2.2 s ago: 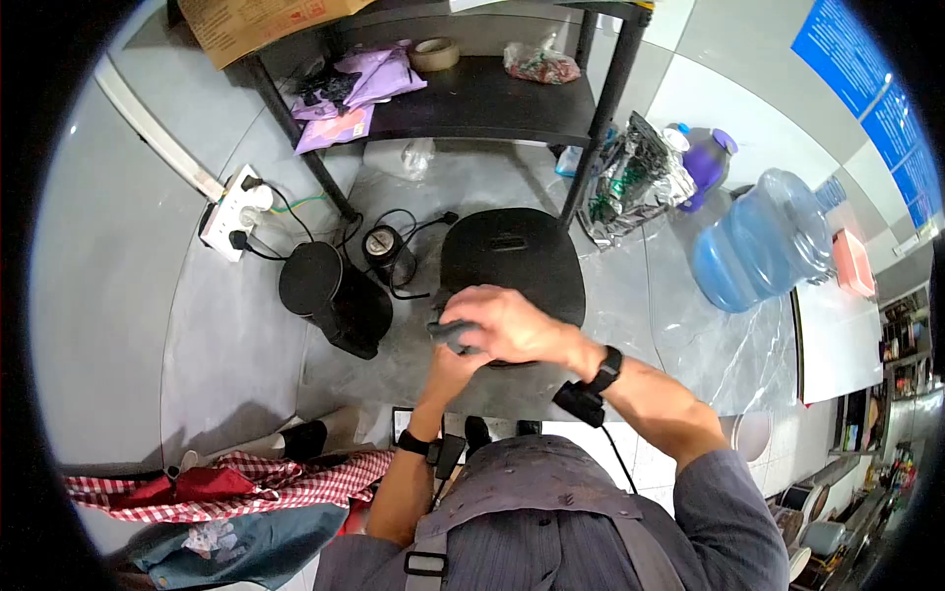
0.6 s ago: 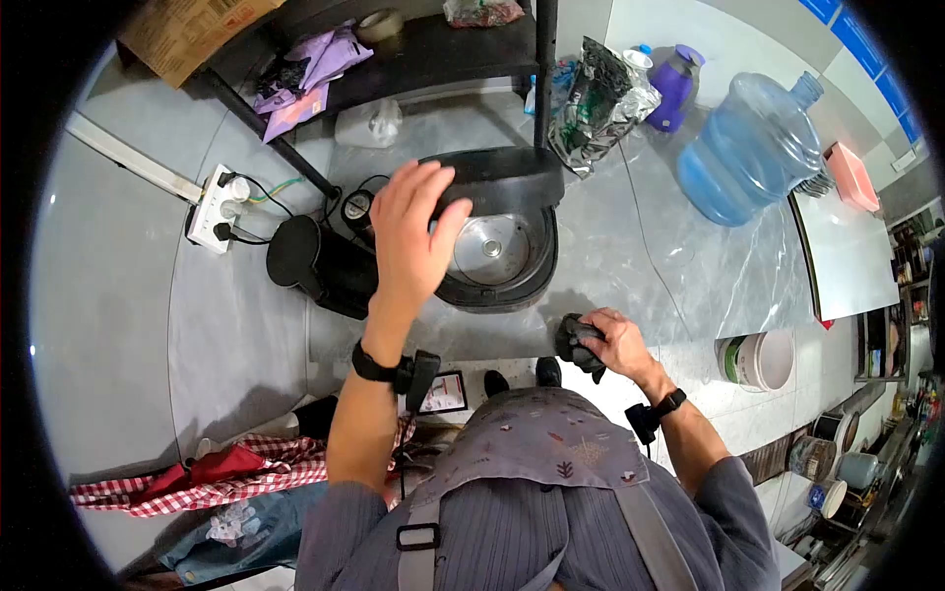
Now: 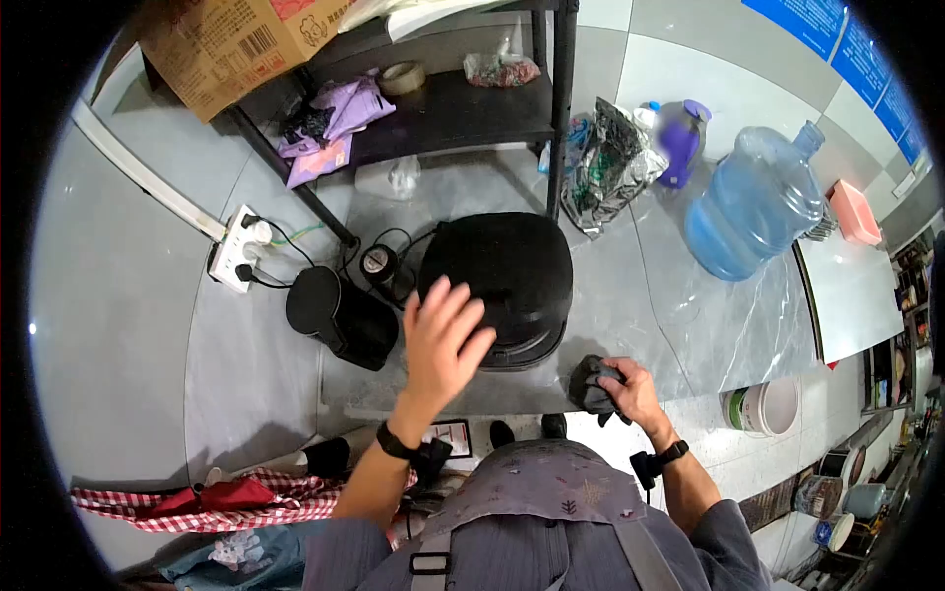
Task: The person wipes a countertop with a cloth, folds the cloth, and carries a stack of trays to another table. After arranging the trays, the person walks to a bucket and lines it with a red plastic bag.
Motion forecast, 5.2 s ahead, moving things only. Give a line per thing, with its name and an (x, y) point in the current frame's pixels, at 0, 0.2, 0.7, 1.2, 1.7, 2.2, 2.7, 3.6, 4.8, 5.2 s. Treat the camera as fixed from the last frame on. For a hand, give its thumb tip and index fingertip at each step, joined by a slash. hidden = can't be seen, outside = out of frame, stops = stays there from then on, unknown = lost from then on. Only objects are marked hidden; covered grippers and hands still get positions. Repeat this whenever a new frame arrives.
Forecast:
dark gray cloth: (594, 387) (600, 368) (536, 317) (597, 258) (497, 365) (718, 346) (721, 347) (821, 312) (830, 333) (849, 414)
black rice cooker: (498, 288) (500, 290) (467, 248) (469, 225) stops
left hand: (487, 329)/(478, 302) (497, 370)/(492, 343) (474, 310)/(459, 279) (472, 267)/(460, 235) (503, 350)/(500, 333) (593, 407)/(594, 391) (724, 364)/(721, 328) (825, 314)/(828, 298) (833, 342)/(833, 327) (853, 406)/(846, 399)
right hand: (604, 376)/(607, 360) (611, 351)/(610, 338) (536, 302)/(533, 285) (599, 266)/(605, 247) (510, 396)/(504, 371) (718, 355)/(735, 342) (767, 457)/(773, 447) (829, 456)/(828, 455) (829, 453)/(826, 454) (855, 428)/(849, 422)

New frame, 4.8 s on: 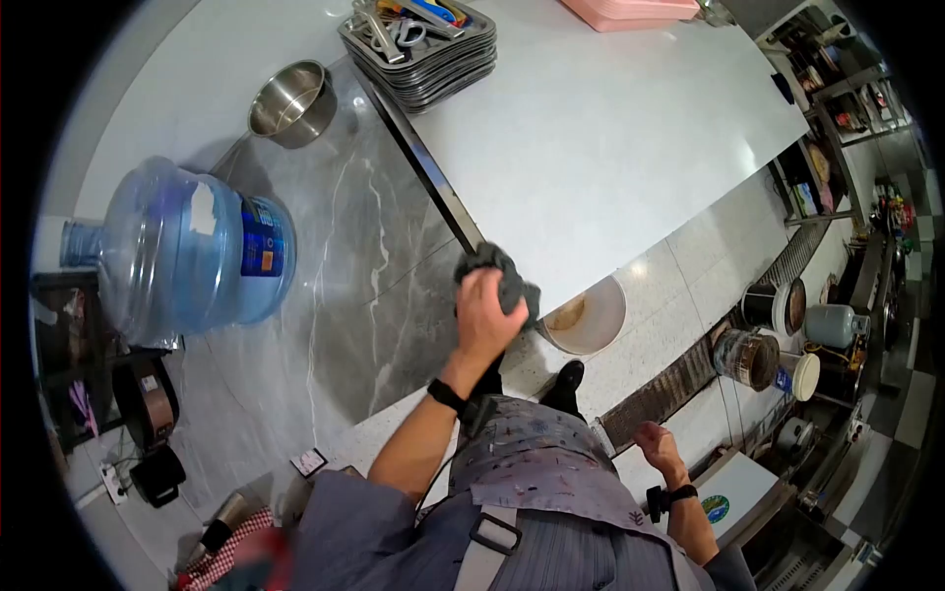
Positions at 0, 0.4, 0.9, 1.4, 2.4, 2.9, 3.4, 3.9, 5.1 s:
dark gray cloth: (498, 284) (629, 389) (696, 307) (544, 285) (848, 253) (740, 177) (788, 138) (802, 125) (745, 47)
left hand: (519, 294)/(501, 269) (646, 381)/(633, 360) (667, 360)/(650, 337) (567, 350)/(561, 341) (740, 309)/(733, 295) (766, 235)/(764, 222) (797, 136)/(791, 126) (805, 104)/(806, 91) (791, 82)/(785, 80)
right hand: (636, 431)/(637, 427) (675, 403)/(673, 378) (719, 321)/(722, 288) (574, 312)/(562, 295) (856, 263)/(859, 245) (768, 198)/(766, 180) (805, 144)/(802, 134) (816, 129)/(814, 120) (775, 58)/(768, 40)

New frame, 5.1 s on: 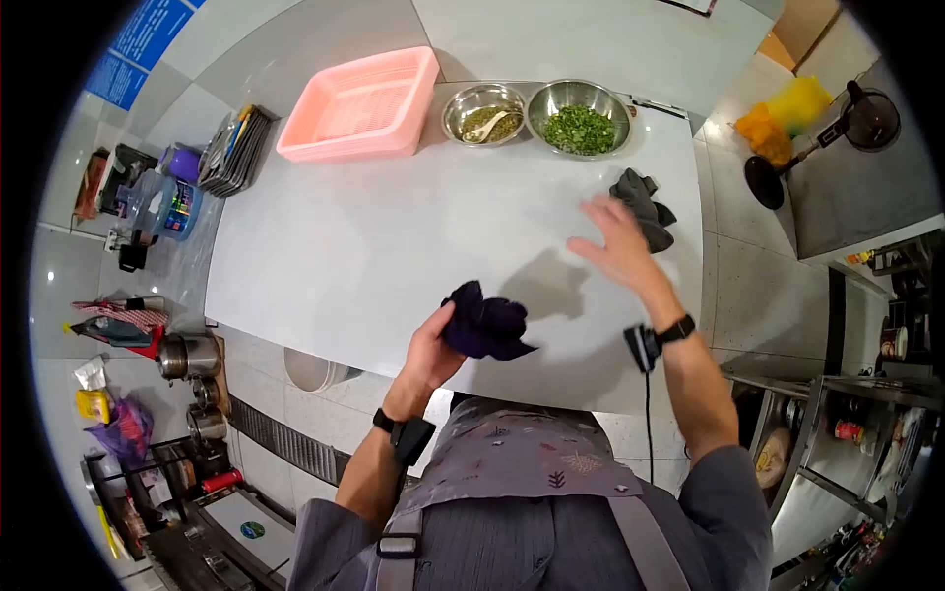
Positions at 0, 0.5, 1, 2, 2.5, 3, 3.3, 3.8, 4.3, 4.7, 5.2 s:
dark purple cloth: (486, 324) (408, 326) (399, 379) (453, 500) (393, 475) (399, 393) (449, 375) (392, 362) (437, 375) (450, 381) (451, 377)
left hand: (450, 296)/(475, 288) (365, 308)/(396, 297) (388, 372)/(404, 349) (446, 501)/(454, 494) (372, 467)/(378, 456) (357, 422)/(362, 416) (425, 427)/(433, 417) (375, 438)/(377, 426) (389, 408)/(392, 396) (413, 358)/(420, 349) (429, 374)/(431, 351)
right hand: (578, 240)/(586, 195) (428, 310)/(426, 304) (383, 374)/(384, 364) (466, 502)/(474, 495) (417, 467)/(421, 451) (485, 405)/(469, 383) (495, 415)/(494, 390) (368, 371)/(374, 335) (423, 392)/(445, 354) (444, 400)/(472, 367) (450, 396)/(471, 364)

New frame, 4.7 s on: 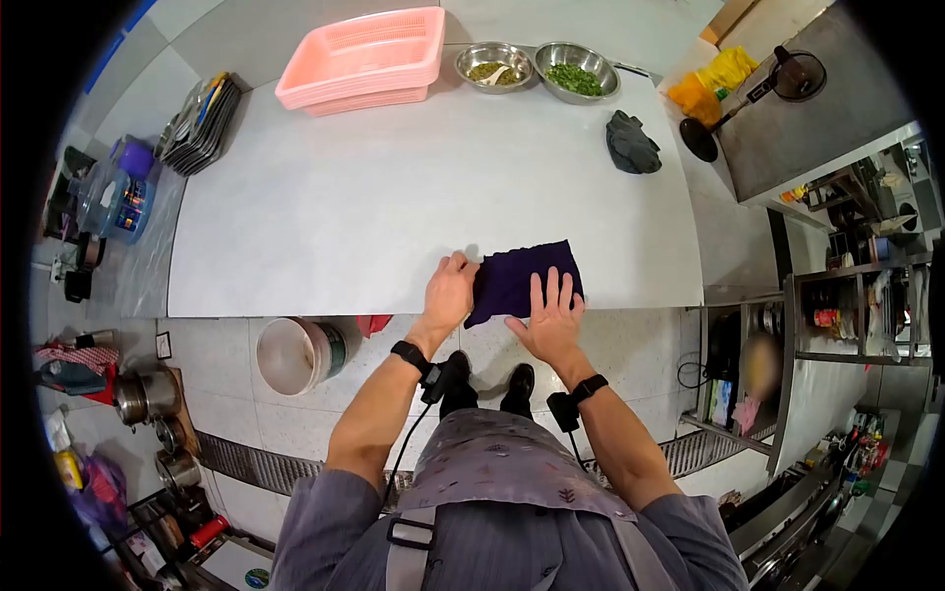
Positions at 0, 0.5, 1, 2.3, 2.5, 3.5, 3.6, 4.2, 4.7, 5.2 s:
dark purple cloth: (524, 282) (526, 276) (510, 280) (514, 279) (508, 277) (508, 263) stops
left hand: (470, 275)/(476, 265) (493, 287)/(495, 260) (453, 269)/(452, 258) (463, 250)/(460, 252) (440, 241)/(439, 237) (502, 293)/(506, 254) (503, 291)/(506, 252) (662, 306)/(662, 289) (781, 285)/(777, 271) (772, 209)/(767, 197)
right hand: (509, 315)/(538, 269) (516, 309)/(535, 267) (529, 313)/(539, 274) (536, 320)/(539, 272) (534, 318)/(539, 272) (611, 333)/(612, 323) (660, 341)/(646, 331) (733, 369)/(735, 360) (789, 297)/(802, 266) (793, 229)/(776, 203)

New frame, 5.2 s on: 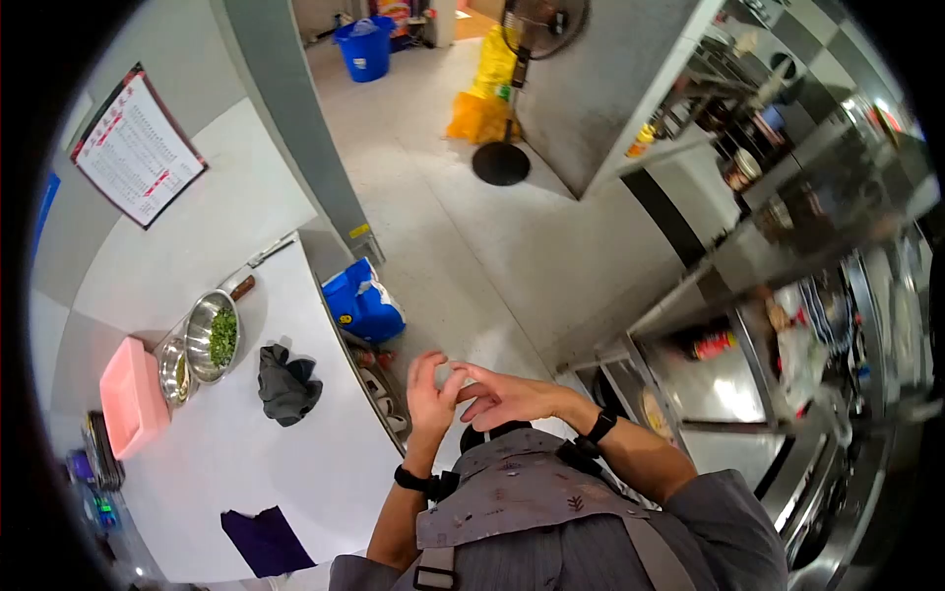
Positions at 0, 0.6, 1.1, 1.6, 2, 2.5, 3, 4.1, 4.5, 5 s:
left hand: (459, 370)/(443, 355) (416, 261)/(406, 256) (520, 154)/(515, 149) (643, 129)/(640, 126) (686, 127)/(684, 128) (719, 131)/(717, 131) (733, 125)/(729, 125) (754, 112)/(751, 111) (760, 111)/(758, 111) (762, 109)/(761, 109)
right hand: (477, 420)/(451, 367) (516, 260)/(521, 262) (608, 254)/(611, 263) (675, 209)/(673, 217) (700, 197)/(698, 206) (723, 205)/(722, 210) (744, 167)/(742, 172) (764, 155)/(764, 159) (774, 137)/(772, 138) (781, 137)/(783, 143)

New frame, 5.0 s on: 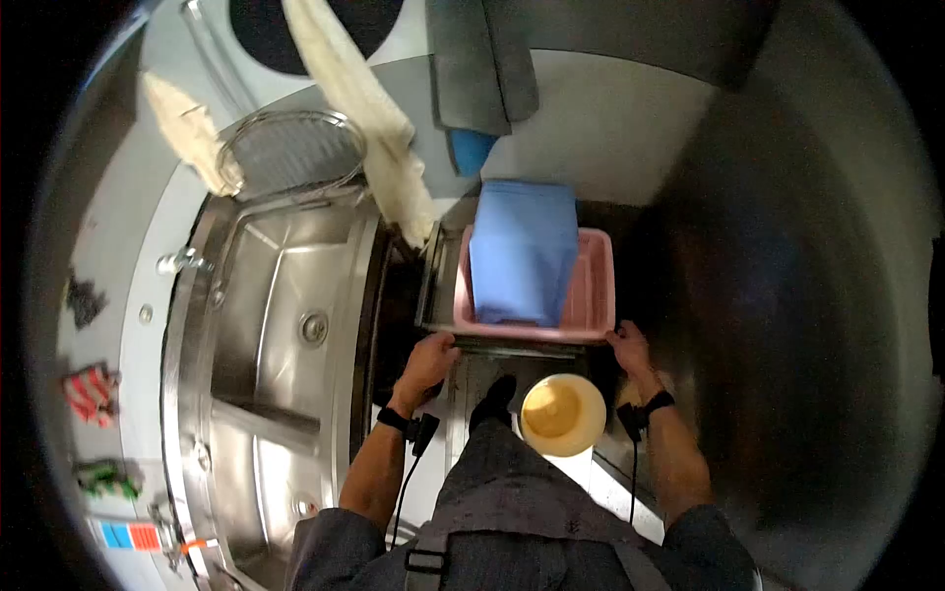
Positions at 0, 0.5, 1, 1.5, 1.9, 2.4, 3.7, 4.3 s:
pink basket with stack of blue trays: (529, 266) (532, 261) (542, 276) (537, 266) (527, 270) (486, 434) outside outside
left hand: (456, 347)/(452, 338) (467, 250)/(472, 261) (470, 257)/(467, 273) (469, 245)/(464, 263) (451, 261)/(452, 280) (420, 466)/(423, 463) outside outside
right hand: (605, 326)/(619, 316) (600, 281)/(610, 277) (606, 308)/(611, 305) (609, 294)/(612, 299) (615, 278)/(616, 279) (568, 386)/(575, 380) outside outside

